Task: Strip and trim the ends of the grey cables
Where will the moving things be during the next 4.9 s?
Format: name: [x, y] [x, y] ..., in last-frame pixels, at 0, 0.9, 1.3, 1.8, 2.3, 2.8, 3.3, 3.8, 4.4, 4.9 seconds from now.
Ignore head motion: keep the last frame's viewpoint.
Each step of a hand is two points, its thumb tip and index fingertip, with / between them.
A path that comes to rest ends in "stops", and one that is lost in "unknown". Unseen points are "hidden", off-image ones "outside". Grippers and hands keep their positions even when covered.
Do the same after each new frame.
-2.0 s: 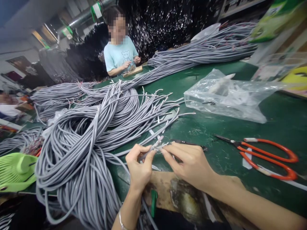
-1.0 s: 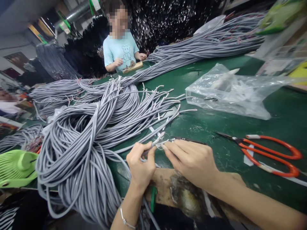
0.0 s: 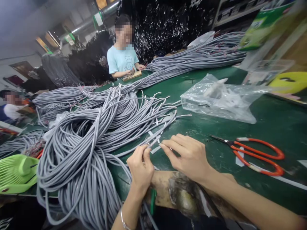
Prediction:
grey cable: [150, 146] [146, 142] [146, 142] [151, 143] [152, 144] [156, 148] [154, 155] [151, 147] [153, 155] [151, 153]
small thin blade: [160, 144] [157, 141] [161, 143] [165, 147] [164, 145] [175, 143] [168, 147] [168, 142] hidden hidden
left hand: [146, 149]/[152, 149] [145, 144]/[150, 152] [145, 144]/[151, 152] [150, 146]/[152, 146] [148, 146]/[154, 150] [152, 147]/[154, 159] [151, 152]/[149, 165] [149, 147]/[151, 153] [155, 148]/[156, 157] [146, 142]/[148, 144]
right hand: [162, 142]/[164, 148] [158, 141]/[157, 146] [154, 153]/[158, 158] [155, 144]/[155, 149] [153, 146]/[151, 147] [155, 151]/[148, 140] [152, 161]/[155, 156] [148, 145]/[153, 144] [158, 149]/[153, 151] [153, 153]/[151, 161]

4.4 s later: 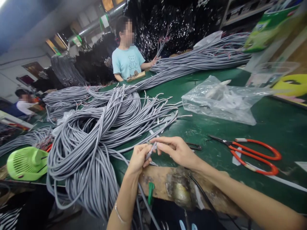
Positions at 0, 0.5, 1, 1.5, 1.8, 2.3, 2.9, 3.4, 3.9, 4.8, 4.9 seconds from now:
grey cable: [151, 150] [150, 148] [151, 145] [158, 151] [159, 147] [157, 140] [149, 142] [151, 142] [158, 145] [158, 147] [163, 149]
left hand: [154, 144]/[154, 153] [145, 139]/[148, 141] [150, 145]/[155, 150] [158, 151]/[163, 158] [158, 150]/[163, 150] [153, 147]/[158, 142] [149, 143]/[156, 145] [151, 144]/[157, 146] [155, 147]/[161, 151] [155, 150]/[162, 151] [159, 153]/[166, 156]
right hand: [156, 144]/[151, 147] [151, 149]/[150, 156] [160, 137]/[157, 142] [154, 142]/[160, 149] [158, 142]/[169, 152] [156, 142]/[168, 155] [155, 146]/[162, 159] [157, 144]/[164, 157] [176, 121]/[172, 132] [163, 150]/[161, 157] [164, 144]/[165, 151]

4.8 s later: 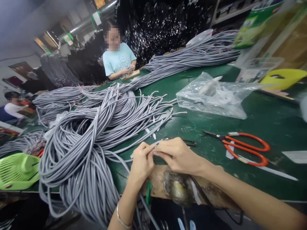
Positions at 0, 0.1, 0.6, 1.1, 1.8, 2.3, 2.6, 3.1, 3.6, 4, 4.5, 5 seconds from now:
black thread snips: [189, 142] [189, 142] [189, 142] [189, 142] [184, 145] [159, 138] [146, 142] [155, 141] [156, 144] [155, 141] [162, 136] [192, 143]
grey cable: [154, 146] [160, 148] [145, 143] [146, 142] [144, 140] [141, 142] [141, 141] [146, 144] [145, 144] [141, 144] [147, 148] [146, 143]
left hand: [152, 149]/[159, 150] [156, 151]/[163, 154] [144, 145]/[150, 148] [147, 144]/[146, 142] [142, 144]/[143, 137] [138, 145]/[143, 141] [138, 145]/[143, 142] [147, 147]/[146, 139] [149, 144]/[149, 138] [143, 143]/[146, 145] [145, 142]/[144, 146] [148, 146]/[147, 144]
right hand: [159, 149]/[157, 157] [160, 143]/[161, 150] [156, 147]/[155, 154] [148, 142]/[151, 142] [165, 149]/[167, 151] [167, 138]/[163, 138] [147, 143]/[151, 142] [147, 138]/[155, 147] [147, 143]/[154, 152] [147, 144]/[150, 149] [156, 139]/[156, 142] unknown

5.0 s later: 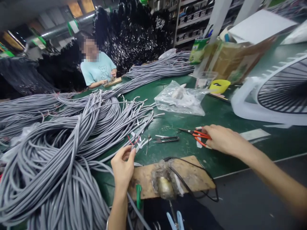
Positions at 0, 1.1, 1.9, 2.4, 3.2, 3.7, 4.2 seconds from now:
orange-handled scissors: hidden [150, 149] [151, 153] [177, 131] [199, 133] stops
grey cable: [132, 146] [126, 151] [130, 152] [133, 171] [139, 190] [144, 220] [144, 220]
left hand: [135, 149]/[133, 147] [129, 152]/[134, 151] [133, 154]/[139, 155] [134, 164]/[132, 173] [123, 193]/[124, 184] [123, 176]/[124, 175] [108, 135]/[110, 132]

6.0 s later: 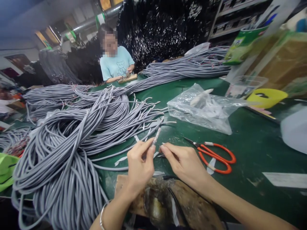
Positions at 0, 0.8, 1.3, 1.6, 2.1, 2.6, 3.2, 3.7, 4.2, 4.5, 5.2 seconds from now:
grey cable: [154, 142] [160, 147] [157, 146] [154, 143] [157, 144] [152, 141] [157, 144] [156, 143] [161, 147] [152, 140] [160, 145]
small thin blade: [163, 144] [160, 149] [159, 148] [162, 149] [162, 147] [163, 149] [161, 147] [162, 146] [161, 151] [162, 149] [160, 149]
left hand: [153, 146]/[157, 139] [156, 150]/[162, 146] [155, 149]/[159, 146] [152, 146]/[155, 144] [154, 148]/[157, 144] [153, 143]/[155, 142] [156, 148]/[158, 147] [156, 147]/[157, 145] [155, 146]/[158, 146] [151, 144]/[155, 144] [154, 148]/[158, 146]
right hand: [162, 146]/[166, 159] [163, 150]/[161, 156] [162, 149]/[163, 161] [166, 147]/[168, 158] [165, 147]/[166, 156] [165, 153]/[166, 164] [163, 147]/[167, 158] [164, 146]/[168, 159] [161, 164]/[161, 173] [162, 150]/[166, 162] [162, 151]/[164, 163]

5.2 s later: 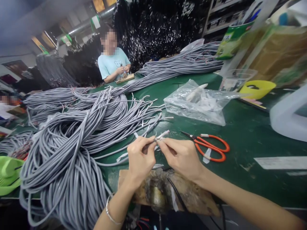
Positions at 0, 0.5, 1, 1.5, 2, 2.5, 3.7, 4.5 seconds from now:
grey cable: [157, 139] [151, 136] [156, 138] [155, 139] [146, 134] [151, 136] [153, 140] [157, 144]
small thin blade: [158, 141] [160, 140] [157, 140] [156, 141] [158, 141] [160, 140] hidden [172, 137]
left hand: [152, 141]/[156, 140] [148, 139]/[154, 138] [152, 141]/[156, 139] [149, 142]/[154, 140] [141, 137]/[147, 140] [148, 139]/[152, 137] [151, 140]/[154, 145] [155, 141]/[154, 149]
right hand: [159, 143]/[162, 154] [161, 136]/[164, 144] [160, 139]/[164, 149] [158, 142]/[162, 153] [153, 160]/[156, 170] [151, 140]/[153, 142] [156, 137]/[154, 137] [160, 134]/[163, 142]

